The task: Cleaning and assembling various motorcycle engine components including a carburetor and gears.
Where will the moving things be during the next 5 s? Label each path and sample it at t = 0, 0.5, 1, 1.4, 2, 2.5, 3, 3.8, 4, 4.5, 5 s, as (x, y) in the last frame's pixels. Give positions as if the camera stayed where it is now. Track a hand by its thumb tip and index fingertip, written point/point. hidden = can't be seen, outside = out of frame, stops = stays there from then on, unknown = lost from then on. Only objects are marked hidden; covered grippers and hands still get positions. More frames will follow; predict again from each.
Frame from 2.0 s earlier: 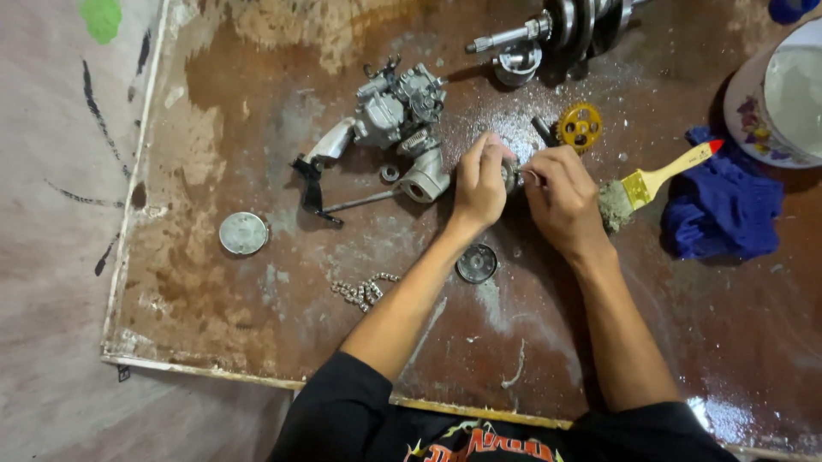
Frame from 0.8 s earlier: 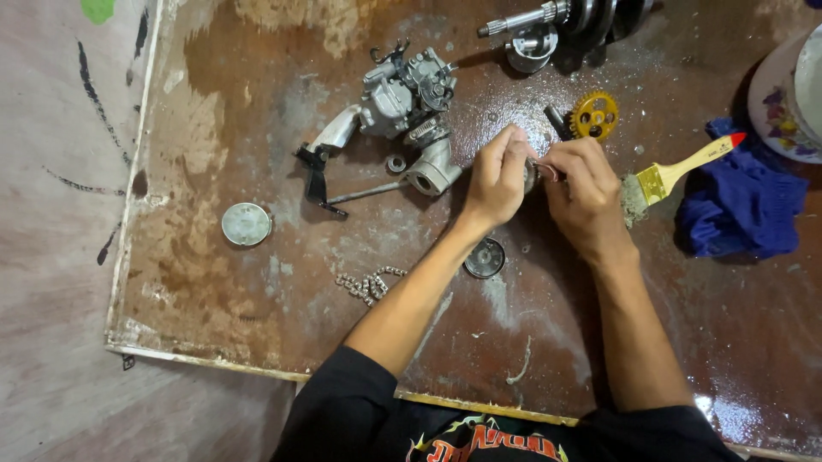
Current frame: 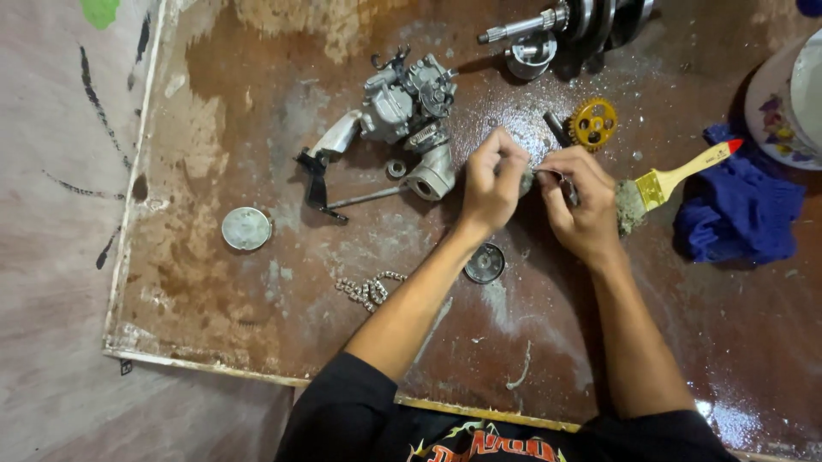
round silver metal cap: (245, 228) (245, 228) (245, 228) (264, 226) (289, 222) (504, 138) (527, 90) (325, 76) stops
reddish-brown sandpaper piece: (548, 172) (541, 151) (525, 151) (518, 164) (525, 165) (561, 147) (587, 136) (573, 138) (571, 136) (560, 137) (561, 145)
small silver gear: (524, 178) (509, 159) (503, 152) (499, 146) stops
steel crankshaft: (593, 18) (593, 18) (593, 18) (593, 18) (593, 18) (593, 18) (593, 18) (593, 18) (593, 18) outside (622, 42)
left hand: (521, 154)/(517, 164) (529, 150)/(503, 130) (519, 172)/(519, 130) (277, 176)/(255, 172) (272, 193)/(283, 196) (474, 95)/(547, 101) (532, 104)/(518, 54) (333, 2)/outside (516, 38)/(513, 16) (633, 50)/outside (574, 96)/outside
right hand: (546, 174)/(544, 170) (544, 164)/(542, 149) (524, 178)/(515, 150) (523, 177)/(518, 158) (525, 178)/(521, 161) (573, 155)/(561, 154) (592, 146)/(574, 143) (579, 148)/(563, 150) (576, 149)/(563, 152) (560, 161)/(562, 154) (566, 160)/(566, 152)

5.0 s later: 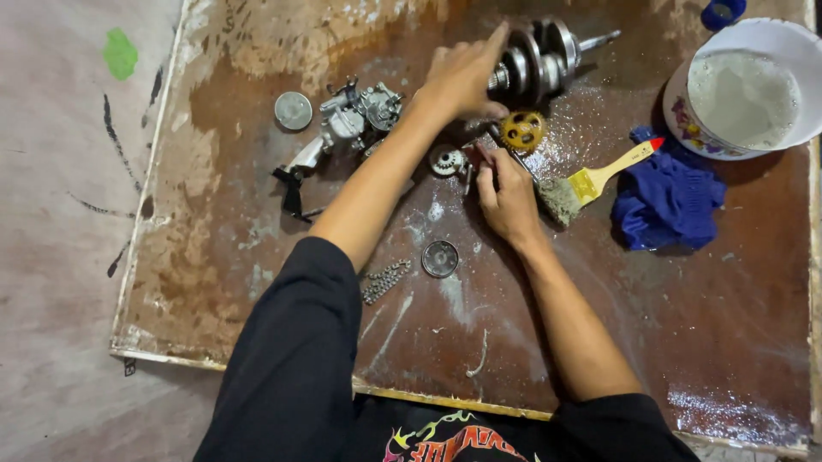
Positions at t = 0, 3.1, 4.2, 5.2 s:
reddish-brown sandpaper piece: (480, 153) hidden (456, 177) (456, 182)
carburetor with intake pipe: (361, 119) (377, 145) (383, 168) (385, 174)
steel crankshaft: (533, 64) (495, 84) stops
left hand: (503, 114)/(501, 17) (389, 168)/(333, 138) (380, 207)/(366, 137) (380, 204)/(363, 141)
right hand: (486, 166)/(486, 159) (659, 139)/(661, 121) (460, 184)/(457, 177) (456, 189)/(453, 186)

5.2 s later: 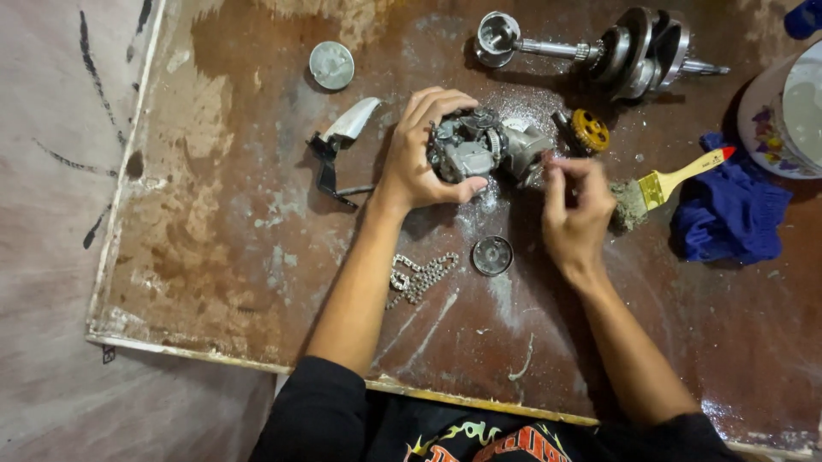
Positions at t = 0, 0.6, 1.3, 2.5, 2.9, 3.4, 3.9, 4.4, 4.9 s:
reddish-brown sandpaper piece: (548, 160) (531, 171) (535, 160) (529, 177) (539, 153) (604, 125) (603, 124) (532, 149) (540, 140)
carburetor with intake pipe: (478, 145) (478, 143) (475, 142) (474, 143) (478, 137) (476, 122) (480, 103) (490, 91) (494, 87)
left hand: (484, 181)/(471, 104) (480, 177)/(469, 102) (481, 177)/(464, 100) (476, 177)/(463, 101) (479, 171)/(466, 97) (465, 95)/(458, 101) (478, 50)/(436, 11) (512, 91)/(485, 12) (506, 102)/(493, 16)
right hand: (547, 169)/(544, 165) (538, 172)/(537, 171) (537, 164)/(535, 160) (541, 181)/(537, 174) (553, 147)/(547, 144) (587, 130)/(620, 122) (593, 137)/(599, 134) (558, 155)/(551, 145) (556, 157)/(551, 149)

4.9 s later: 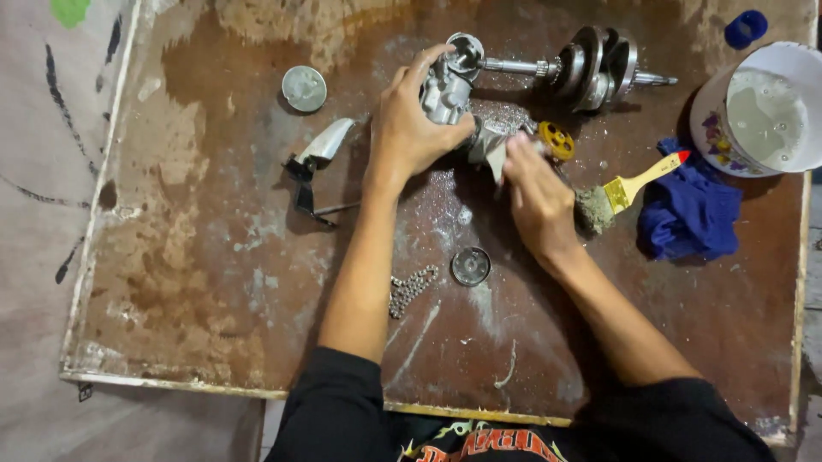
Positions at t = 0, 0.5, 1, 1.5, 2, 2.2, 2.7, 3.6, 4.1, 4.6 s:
reddish-brown sandpaper piece: (501, 154) (558, 145) (536, 134) (532, 140) (500, 161) (526, 144) (523, 144) (547, 168) (507, 195) (520, 168)
right hand: (518, 168)/(512, 162) (534, 152)/(552, 150) (518, 139)/(520, 143) (524, 141)/(525, 138) (501, 186)/(497, 159) (524, 158)/(522, 138) (524, 161)/(520, 142) (546, 157)/(552, 162) (503, 200)/(499, 168) (514, 178)/(519, 165)

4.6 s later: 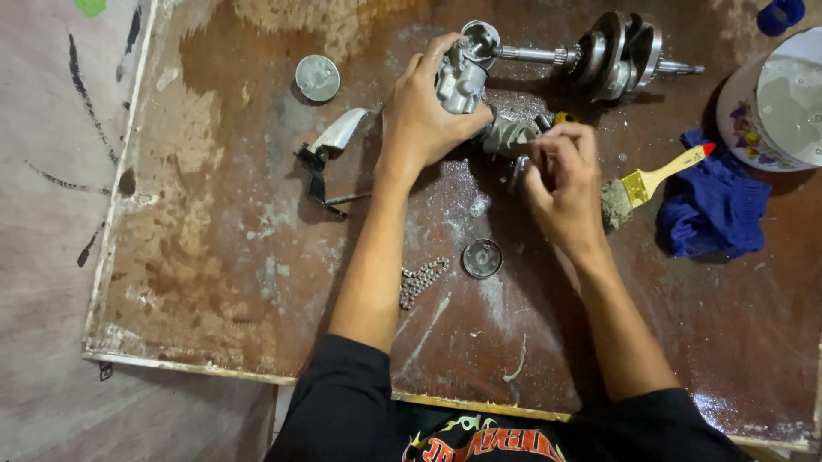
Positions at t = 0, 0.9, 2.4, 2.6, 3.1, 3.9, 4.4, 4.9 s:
reddish-brown sandpaper piece: (537, 154) (544, 131) (532, 128) (475, 164) (542, 134) (820, 92) (803, 91) (680, 103)
carburetor with intake pipe: (469, 94) (470, 90) (466, 88) (466, 87) (469, 93) (491, 83) (497, 112) (521, 96)
left hand: (481, 109)/(457, 33) (481, 110)/(456, 31) (480, 108)/(454, 31) (480, 108)/(452, 30) (488, 118)/(450, 23) (507, 124)/(469, 66) (476, 170)/(492, 68) (493, 153)/(517, 52)
right hand: (529, 165)/(536, 151) (559, 163)/(544, 125) (532, 174)/(533, 126) (496, 203)/(478, 159) (555, 168)/(539, 132) (810, 134)/(819, 88) (778, 103)/(797, 91) (734, 92)/(710, 93)

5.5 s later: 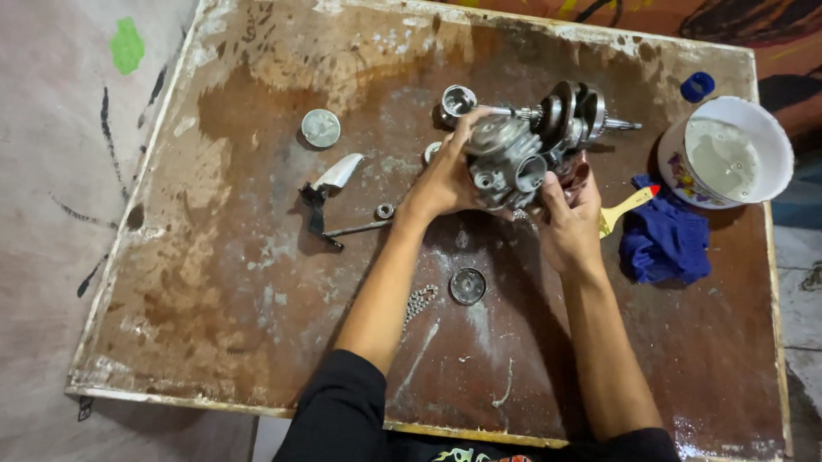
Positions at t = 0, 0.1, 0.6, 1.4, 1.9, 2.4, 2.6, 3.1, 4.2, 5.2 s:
reddish-brown sandpaper piece: (575, 177) (567, 177) (528, 181) (528, 203) (522, 193) (524, 194) (529, 197) (520, 196) (496, 184) (494, 187)
carburetor with intake pipe: (509, 162) (500, 167) (481, 170) (484, 183) stops
left hand: (512, 200)/(497, 107) (503, 214)/(487, 119) (475, 210)/(479, 125) (462, 214)/(477, 139) (461, 216)/(478, 138) (465, 213)/(479, 137) (464, 211)/(474, 133) (457, 219)/(473, 138) stops
right hand: (548, 175)/(552, 157) (539, 179)/(541, 163) (516, 188)/(514, 197) (532, 212)/(525, 197) (529, 210)/(515, 187) (532, 216)/(521, 187) (532, 212)/(542, 179) (526, 212)/(522, 198) (511, 183)/(508, 178) (513, 200)/(498, 190)

